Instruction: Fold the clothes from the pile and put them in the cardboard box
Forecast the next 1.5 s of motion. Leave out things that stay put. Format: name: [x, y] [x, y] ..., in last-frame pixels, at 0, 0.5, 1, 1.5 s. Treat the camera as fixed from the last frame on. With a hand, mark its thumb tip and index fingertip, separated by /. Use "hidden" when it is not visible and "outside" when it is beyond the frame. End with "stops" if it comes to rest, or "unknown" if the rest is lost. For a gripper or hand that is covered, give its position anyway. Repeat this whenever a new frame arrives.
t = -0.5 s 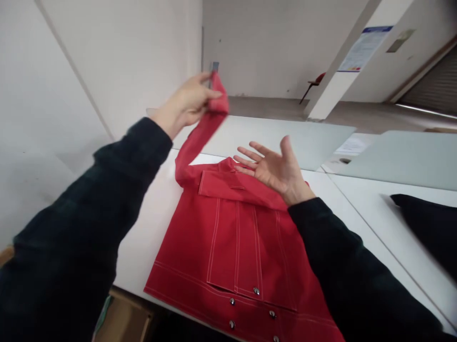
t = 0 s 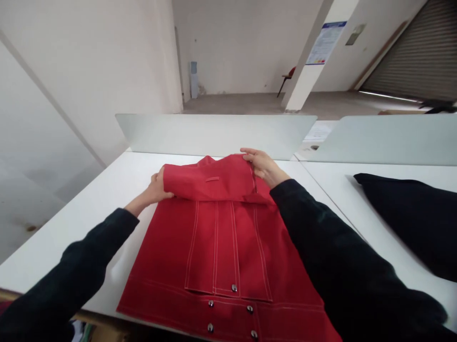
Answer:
left hand: [176, 194]/[169, 168] [167, 198]/[166, 189] [166, 200]/[172, 195] [166, 199]/[171, 195]
right hand: [242, 158]/[239, 150] [265, 173]/[266, 171] [271, 183]/[269, 176] [238, 202]/[238, 188]

